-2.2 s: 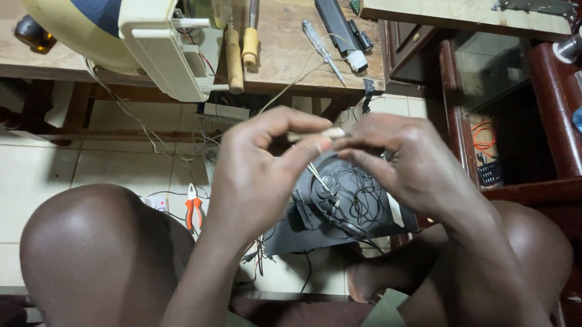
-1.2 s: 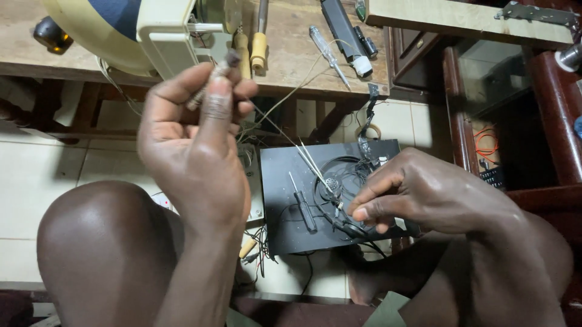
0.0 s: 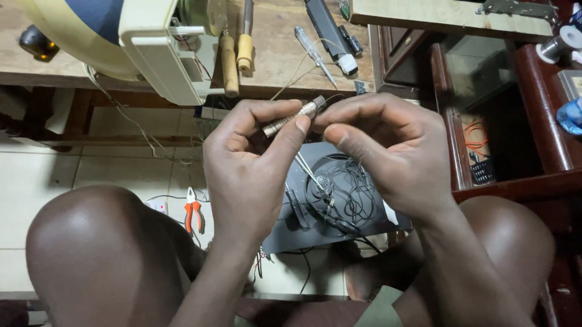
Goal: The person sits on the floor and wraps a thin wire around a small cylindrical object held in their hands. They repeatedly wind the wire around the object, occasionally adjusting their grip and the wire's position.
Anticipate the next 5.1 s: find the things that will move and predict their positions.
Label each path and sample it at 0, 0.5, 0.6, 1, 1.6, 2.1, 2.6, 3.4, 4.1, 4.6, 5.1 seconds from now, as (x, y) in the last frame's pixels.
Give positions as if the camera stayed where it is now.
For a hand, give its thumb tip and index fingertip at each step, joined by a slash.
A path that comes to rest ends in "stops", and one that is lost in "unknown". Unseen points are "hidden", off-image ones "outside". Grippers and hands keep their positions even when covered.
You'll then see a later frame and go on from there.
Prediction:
small beige ribbed ceramic tube: (294, 116) (282, 117) (301, 122) (330, 132) (303, 134) (296, 120) (237, 86) (201, 93) (164, 109) (230, 111) (299, 121)
thin bare metal wire: (335, 96) (308, 132) (327, 123) (345, 119) (366, 140) (341, 156) (286, 147) (295, 214) (307, 256) (342, 210) (315, 133)
left hand: (303, 117)/(299, 108) (286, 118)/(290, 110) (298, 128)/(301, 116) (326, 142)/(328, 123) (305, 139)/(297, 92) (300, 138)/(278, 85) (247, 86)/(219, 67) (202, 100)/(203, 66) (161, 119)/(167, 78) (236, 132)/(248, 81) (308, 129)/(306, 76)
right hand: (328, 129)/(329, 121) (309, 144)/(313, 137) (329, 126)/(332, 125) (343, 125)/(342, 118) (404, 144)/(385, 143) (356, 177)/(347, 189) (345, 246)/(333, 249) outside outside (479, 285)/(454, 279) (317, 142)/(315, 134)

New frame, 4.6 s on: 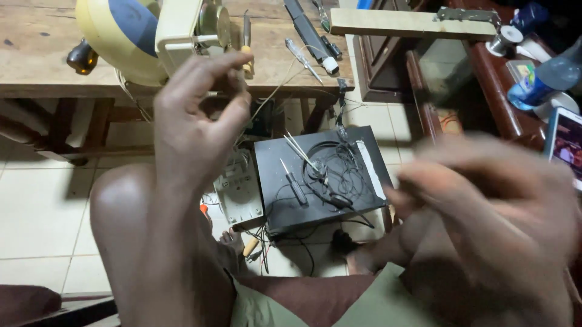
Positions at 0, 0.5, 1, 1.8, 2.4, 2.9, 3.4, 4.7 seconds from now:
small beige ribbed ceramic tube: (236, 79) (285, 89) (286, 92) (283, 106) (281, 103) (276, 102) (273, 102) (265, 100)
thin bare metal wire: (318, 136) (297, 96) (304, 97) (314, 89) (321, 82) (321, 80) (321, 79) (332, 71)
left hand: (241, 94)/(247, 57) (292, 93)/(288, 57) (291, 96)/(287, 62) (290, 95)/(290, 83) (276, 83)/(280, 57) (273, 85)/(276, 54) (272, 86)/(272, 70) (264, 86)/(261, 68)
right hand: (407, 164)/(395, 170) (299, 101)/(297, 97) (313, 91)/(316, 96) (338, 81)/(343, 86) (357, 68)/(362, 75) (364, 65)/(369, 69) (368, 64)/(373, 68) (397, 54)/(402, 55)

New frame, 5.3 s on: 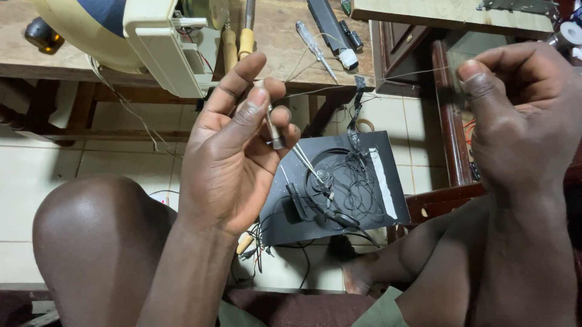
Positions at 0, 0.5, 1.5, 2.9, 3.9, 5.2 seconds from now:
small beige ribbed ceramic tube: (269, 121) (261, 114) (69, 96) (303, 113) (290, 115) (268, 110)
thin bare metal wire: (373, 80) (373, 79) (291, 75) (330, 197) (318, 114) (318, 104)
left hand: (261, 97)/(262, 60) (255, 95)/(253, 58) (52, 70)/(36, 43) (304, 112)/(313, 95) (288, 103)/(308, 102) (258, 92)/(285, 97)
right hand: (468, 62)/(475, 66) (469, 61)/(480, 65) (511, 75)/(519, 73) (311, 145)/(316, 137) (331, 127)/(329, 123) (352, 117)/(350, 117)

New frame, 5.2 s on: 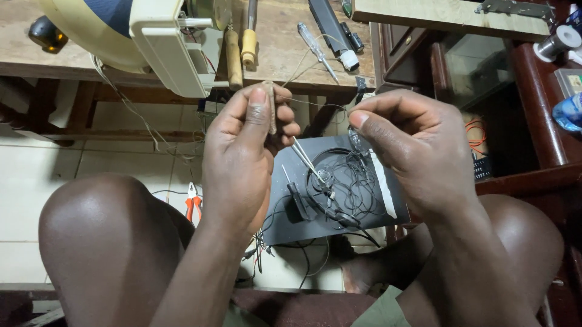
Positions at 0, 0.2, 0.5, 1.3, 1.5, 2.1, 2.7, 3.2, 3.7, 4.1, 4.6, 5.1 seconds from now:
small beige ribbed ceramic tube: (271, 110) (272, 116) (266, 108) (255, 103) (253, 93) (250, 90) (262, 106) (284, 97) (330, 129) (334, 137) (346, 141) (345, 139)
thin bare metal wire: (320, 104) (321, 105) (324, 104) (330, 93) (331, 93) (337, 88) (357, 89) (350, 98) (407, 249) (406, 244) (414, 266) (391, 261)
left hand: (261, 92)/(287, 98) (267, 94)/(291, 89) (260, 92)/(279, 99) (242, 88)/(276, 98) (264, 90)/(260, 89) (259, 90)/(256, 90) (236, 86)/(296, 108) (280, 105)/(290, 109) (331, 133)/(331, 140) (340, 145)/(334, 142) (343, 145)/(340, 160) (338, 135)/(338, 159)
right hand: (353, 118)/(351, 117) (354, 117)/(354, 117) (363, 112)/(363, 112) (385, 100)/(384, 102) (388, 99)/(387, 101) (401, 95)/(399, 95) (423, 88)/(421, 89) (395, 116)/(391, 108) (330, 161)/(326, 108) (347, 139)/(342, 125) (348, 152)/(338, 137) (351, 145)/(343, 134)

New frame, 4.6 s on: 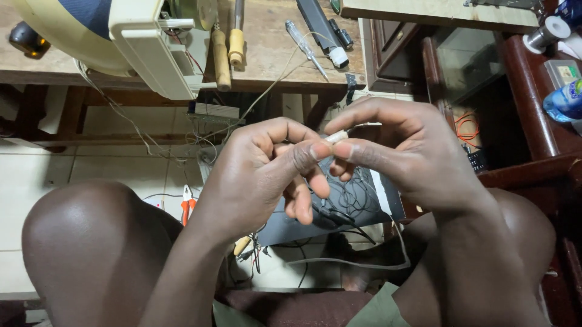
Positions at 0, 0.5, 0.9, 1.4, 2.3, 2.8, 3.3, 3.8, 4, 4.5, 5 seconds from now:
small beige ribbed ceramic tube: (332, 139) (331, 137) (327, 137) (327, 137) (271, 107) (259, 88) (273, 103) (301, 113) (297, 112) (294, 110) (290, 106)
thin bare metal wire: (403, 263) (381, 258) (356, 257) (366, 258) (375, 160) (361, 167) hidden hidden hidden hidden hidden
left hand: (328, 143)/(327, 158) (323, 133)/(325, 157) (320, 132)/(322, 149) (318, 135)/(319, 153) (260, 96)/(278, 103) (254, 98)/(268, 92) (276, 116)/(288, 106) (306, 123)/(310, 106) (300, 117)/(307, 102) (300, 116)/(305, 98) (296, 112)/(302, 93)
right hand: (334, 149)/(325, 134) (337, 142)/(330, 132) (334, 144)/(324, 132) (338, 140)/(331, 131) (361, 122)/(357, 116) (368, 165)/(371, 165) (357, 146)/(356, 152) (323, 134)/(319, 130) (327, 126)/(317, 128) (324, 122)/(303, 145) (315, 128)/(299, 142)

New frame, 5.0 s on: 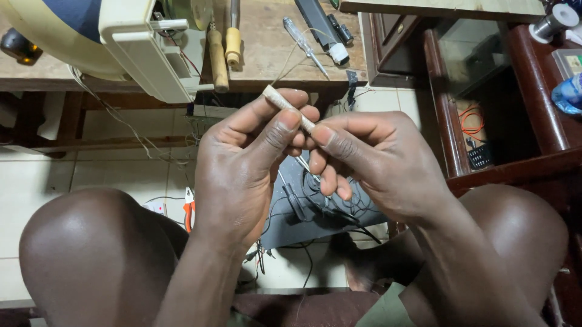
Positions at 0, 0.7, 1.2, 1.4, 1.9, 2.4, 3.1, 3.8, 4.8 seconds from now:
small beige ribbed ceramic tube: (290, 110) (298, 104) (323, 110) (327, 117) (330, 119) (333, 121) (329, 124) (332, 124) (325, 124)
left hand: (297, 117)/(302, 96) (311, 123)/(308, 100) (326, 134)/(320, 101) (328, 137)/(327, 109) (331, 140)/(330, 112) (334, 141)/(331, 108) (332, 143)/(330, 114) (332, 142)/(332, 112) (316, 126)/(336, 113)
right hand: (316, 133)/(300, 147) (318, 137)/(324, 127) (331, 122)/(326, 127) (332, 126)/(331, 125) (336, 124)/(335, 129) (340, 123)/(336, 129) (333, 124)/(331, 132) (339, 119)/(337, 120) (327, 126)/(330, 117)

